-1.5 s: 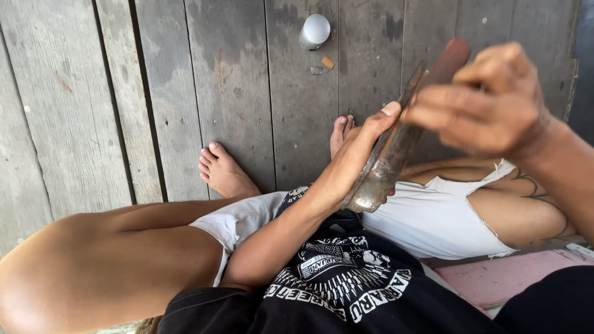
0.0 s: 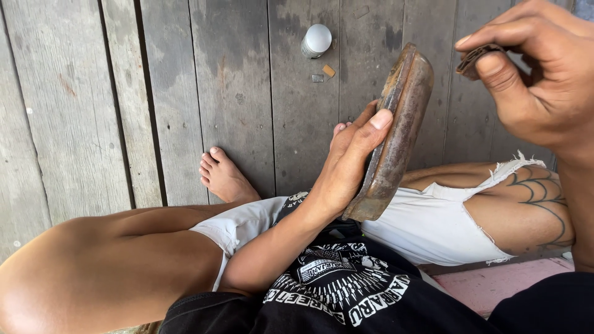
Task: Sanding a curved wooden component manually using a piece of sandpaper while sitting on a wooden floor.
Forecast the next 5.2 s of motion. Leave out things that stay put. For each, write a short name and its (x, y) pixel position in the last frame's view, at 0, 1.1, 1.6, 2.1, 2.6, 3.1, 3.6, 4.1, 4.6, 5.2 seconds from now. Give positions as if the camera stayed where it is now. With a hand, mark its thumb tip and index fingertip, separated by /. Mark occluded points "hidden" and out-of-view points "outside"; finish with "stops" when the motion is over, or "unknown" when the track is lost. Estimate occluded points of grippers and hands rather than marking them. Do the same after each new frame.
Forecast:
curved rusty brown component: (394, 135) (370, 125) (377, 131) (379, 129) (382, 130) (381, 134) (381, 138) (392, 148) (401, 148) (405, 148)
folded brown sandpaper: (481, 60) (473, 52) (457, 52) (476, 37) (487, 40) (488, 69) (488, 86) (517, 64) (500, 81) (491, 110)
left hand: (379, 121)/(402, 122) (351, 97)/(390, 127) (363, 98)/(395, 129) (364, 97)/(396, 120) (368, 97)/(403, 118) (368, 104)/(401, 117) (365, 110)/(400, 132) (382, 121)/(410, 139) (394, 137)/(411, 113) (405, 152)/(384, 115)
right hand: (474, 51)/(472, 46) (456, 74)/(477, 44) (441, 76)/(466, 43) (478, 41)/(485, 24) (494, 36)/(492, 20) (447, 84)/(457, 53) (437, 101)/(466, 89) (476, 88)/(495, 76) (456, 89)/(473, 66) (472, 103)/(460, 95)

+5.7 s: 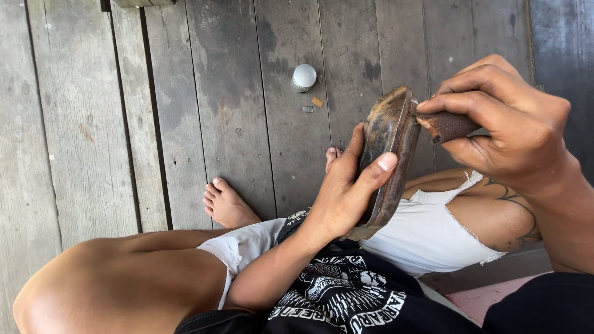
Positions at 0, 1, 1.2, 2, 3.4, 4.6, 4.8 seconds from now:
curved rusty brown component: (386, 158) (382, 173) stops
folded brown sandpaper: (449, 124) (438, 132) (434, 136) (443, 127) (428, 130) (426, 136) (422, 148)
left hand: (387, 163)/(364, 130) (375, 149)/(385, 183) (372, 148)/(382, 184) (375, 150)/(389, 176) (373, 146)/(386, 177) (373, 143)/(382, 179) (373, 144)/(386, 176)
right hand: (430, 119)/(432, 107) (428, 115)/(416, 116) (429, 120)/(411, 121) (434, 105)/(419, 116) (425, 113)/(407, 121) (418, 121)/(403, 128) (400, 135)/(397, 139)

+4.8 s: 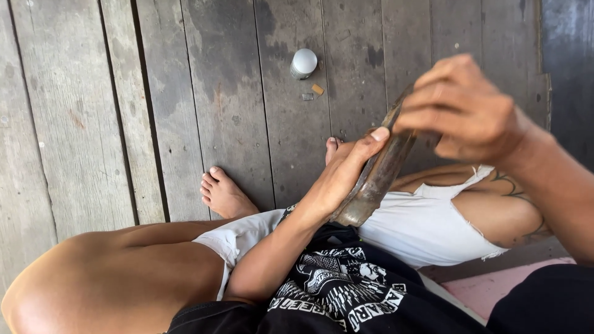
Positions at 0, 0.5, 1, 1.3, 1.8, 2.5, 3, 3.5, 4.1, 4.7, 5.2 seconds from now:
curved rusty brown component: (380, 162) (381, 160) (384, 158) (382, 161) (378, 164) (378, 161) (392, 153) (392, 155) (384, 155) (384, 154) (379, 159)
folded brown sandpaper: (427, 137) (429, 130) (433, 137) (425, 151) (411, 174) (411, 164) (477, 98) (450, 110) (438, 118) (439, 109) hidden
left hand: (377, 132)/(389, 166) (377, 132)/(390, 163) (379, 130)/(396, 159) (380, 131)/(387, 164) (376, 129)/(395, 158) (373, 126)/(391, 165) (381, 139)/(395, 143) (380, 137)/(392, 144) (378, 133)/(395, 146) (375, 130)/(392, 152) (376, 131)/(393, 154)
right hand: (405, 123)/(401, 127) (413, 117)/(402, 118) (406, 120)/(405, 121) (398, 144)/(389, 145) (386, 167)/(383, 157) (393, 148)/(384, 142) (448, 78)/(448, 92) (435, 88)/(428, 98) (420, 98)/(415, 105) (432, 86)/(416, 97) (415, 132)/(396, 134)

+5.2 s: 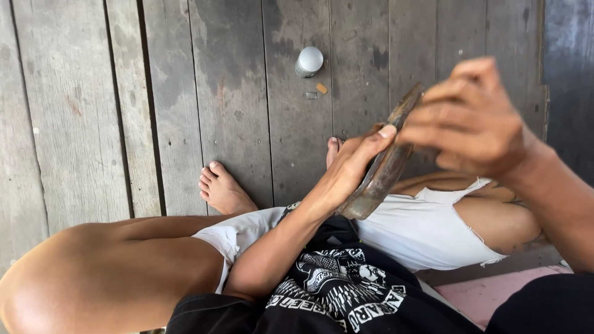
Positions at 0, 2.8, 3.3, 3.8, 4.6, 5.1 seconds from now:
curved rusty brown component: (384, 160) (192, 9) (370, 61) (420, 126) (426, 142) (414, 155)
folded brown sandpaper: hidden (484, 39) (523, 21) (540, 101) (461, 213) (471, 123)
left hand: (383, 131)/(398, 156) outside/(214, 6) (346, 18)/(382, 62) (406, 114)/(409, 87) (420, 126)/(430, 107) (412, 125)/(427, 139)
right hand: (422, 134)/(403, 135) (483, 49)/(480, 41) (489, 14)/(504, 3) (535, 114)/(533, 93) (427, 193)/(420, 192) (456, 101)/(450, 101)

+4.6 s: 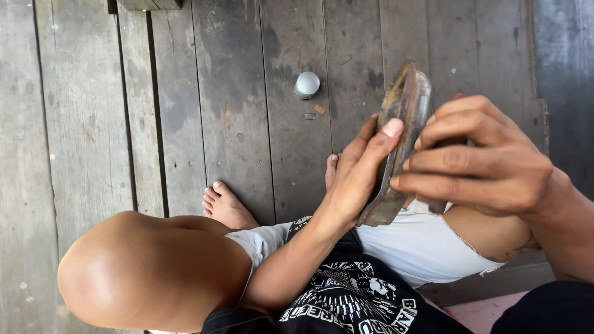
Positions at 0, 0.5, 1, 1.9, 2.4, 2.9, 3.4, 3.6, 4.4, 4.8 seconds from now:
curved rusty brown component: (401, 146) (395, 160) (395, 153) (399, 154) (401, 157) (395, 158) (382, 160) (376, 165) (367, 170) (359, 172)
folded brown sandpaper: (434, 201) (438, 128) (464, 88) (488, 97) (496, 99) (480, 111) (482, 101) (462, 117) (446, 121) (444, 127)
left hand: (390, 131)/(403, 118) (388, 133)/(406, 147) (384, 146)/(397, 121) (390, 153)/(396, 121) (392, 158)/(395, 121) (386, 154)/(396, 119) (374, 150)/(375, 127) (369, 147)/(375, 125) (351, 154)/(383, 162) (344, 156)/(371, 162)
right hand: (404, 187)/(397, 187) (424, 111)/(418, 111) (423, 93)/(449, 73) (444, 99)/(467, 91) (447, 112)/(474, 91) (439, 121)/(447, 86) (456, 97)/(458, 91) (456, 112)/(445, 105) (431, 125)/(428, 108) (437, 126)/(429, 120)

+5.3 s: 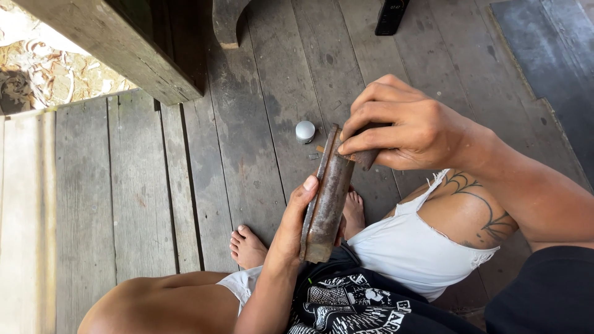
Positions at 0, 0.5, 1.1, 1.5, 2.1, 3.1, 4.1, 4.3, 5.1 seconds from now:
curved rusty brown component: (328, 196) (329, 196) (334, 198) (333, 201) (334, 206) (327, 217) (321, 229) (328, 199) (328, 197)
folded brown sandpaper: (366, 155) (366, 160) (366, 162) (365, 156) (363, 146) (350, 154) (344, 133) (351, 141) (348, 145)
left hand: (308, 180)/(339, 188) (310, 180)/(343, 188) (320, 185)/(346, 171) (317, 184)/(340, 167) (318, 184)/(345, 197) (312, 187)/(338, 179) (307, 189)/(335, 188) (304, 181)/(337, 194) (304, 179)/(341, 194)
right hand: (359, 155)/(346, 151) (365, 154)/(347, 156) (353, 155)/(347, 148) (346, 159)/(341, 155) (344, 178)/(342, 180) (332, 195)/(330, 195) (322, 204)/(325, 204) (336, 153)/(333, 153) (335, 155)/(331, 157)

